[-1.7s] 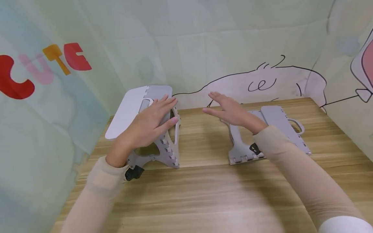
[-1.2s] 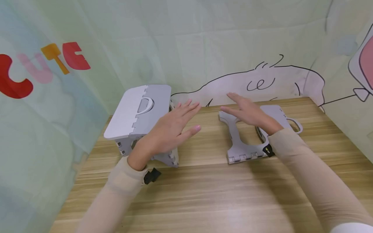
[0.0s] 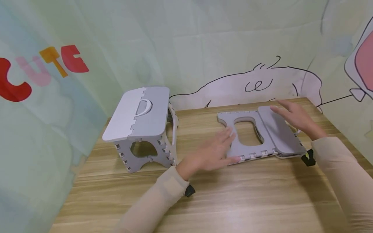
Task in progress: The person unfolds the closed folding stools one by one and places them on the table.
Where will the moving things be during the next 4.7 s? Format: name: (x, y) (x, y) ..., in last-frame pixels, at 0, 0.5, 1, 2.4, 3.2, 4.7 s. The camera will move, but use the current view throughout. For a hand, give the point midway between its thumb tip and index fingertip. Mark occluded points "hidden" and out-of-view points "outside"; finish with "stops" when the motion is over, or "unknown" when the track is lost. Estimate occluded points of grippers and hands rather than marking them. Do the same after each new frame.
gray folding step stool: (266, 132) (266, 132) (266, 132) (260, 128) (255, 122) (241, 116)
left hand: (230, 145) (237, 152) (239, 157) (242, 160) (240, 157) (233, 153)
right hand: (266, 103) (279, 112) (283, 120) (287, 115) (290, 102) (281, 84)

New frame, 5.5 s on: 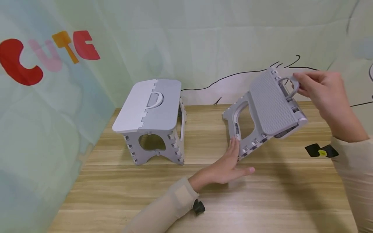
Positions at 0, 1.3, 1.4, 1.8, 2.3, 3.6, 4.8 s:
gray folding step stool: (263, 114) (251, 112) (250, 112) (244, 112) (237, 111) (233, 111) (233, 112)
right hand: (285, 75) (260, 70) (257, 70) (243, 70) (230, 70) (221, 72) (232, 71)

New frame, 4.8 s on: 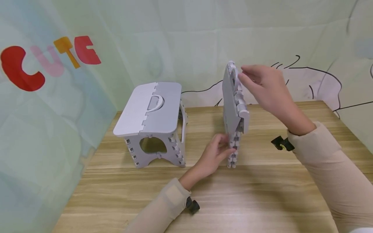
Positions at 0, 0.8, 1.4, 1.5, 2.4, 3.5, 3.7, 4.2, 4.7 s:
gray folding step stool: (234, 113) (234, 113) (234, 113) (234, 113) (235, 113) (238, 114) (238, 114) (240, 114) (242, 114)
right hand: (232, 72) (243, 107) (230, 138) (229, 141) (229, 145) (238, 145) (239, 145) (243, 145) (246, 145)

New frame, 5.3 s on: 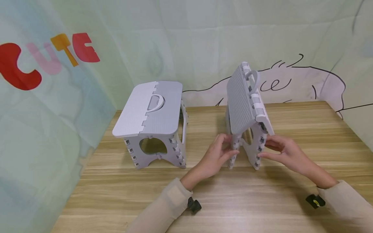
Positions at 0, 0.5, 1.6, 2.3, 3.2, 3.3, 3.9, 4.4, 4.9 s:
gray folding step stool: (247, 115) (248, 116) (250, 116) (252, 117) (253, 117) stops
right hand: (251, 147) (254, 147) (259, 146) (261, 146) (265, 145) (265, 145) (267, 144) stops

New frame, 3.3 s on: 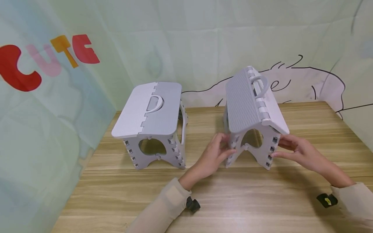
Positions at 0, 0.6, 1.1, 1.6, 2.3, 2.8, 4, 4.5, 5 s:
left hand: (226, 145) (225, 144) (225, 145) (224, 144) (223, 144) (223, 144) (220, 105) (238, 97) (243, 100)
right hand: (264, 146) (266, 145) (267, 145) (268, 144) (270, 143) (270, 145) (287, 105) (266, 95) (257, 95)

